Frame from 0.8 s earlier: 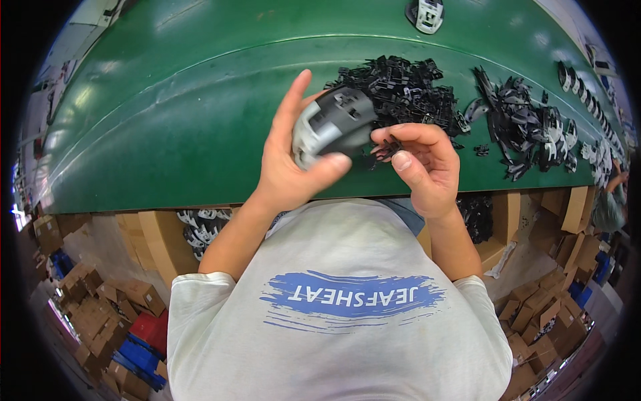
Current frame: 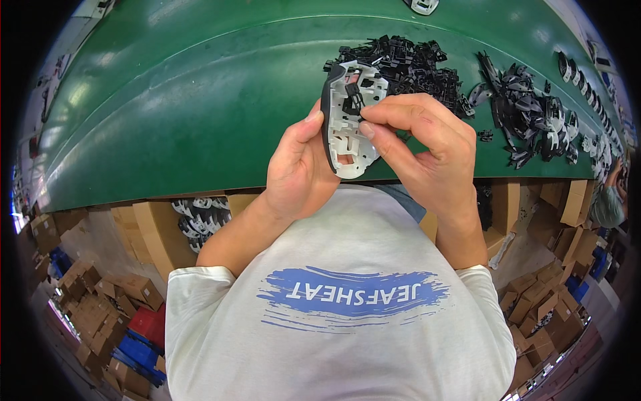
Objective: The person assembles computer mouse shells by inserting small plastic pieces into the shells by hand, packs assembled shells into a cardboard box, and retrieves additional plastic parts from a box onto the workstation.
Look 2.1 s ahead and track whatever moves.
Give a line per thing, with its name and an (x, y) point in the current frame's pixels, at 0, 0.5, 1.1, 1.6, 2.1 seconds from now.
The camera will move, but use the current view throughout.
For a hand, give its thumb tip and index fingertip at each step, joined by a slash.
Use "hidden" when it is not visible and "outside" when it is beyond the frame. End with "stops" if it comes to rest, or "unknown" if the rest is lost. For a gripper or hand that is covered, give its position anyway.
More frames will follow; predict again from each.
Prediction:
gray and black mouse shell: (351, 120) (350, 134) (354, 142) (353, 149) (351, 151)
small black plastic insert: (354, 99) (362, 142) (364, 142) (360, 148) (359, 153)
left hand: (311, 113)/(355, 84) (310, 108)/(363, 100) (324, 115)/(369, 108) (358, 157)/(363, 118) (359, 166)/(362, 123)
right hand: (372, 127)/(372, 113) (392, 141)/(383, 132) (392, 138)/(383, 127) (382, 153)/(382, 146) (380, 159)/(374, 151)

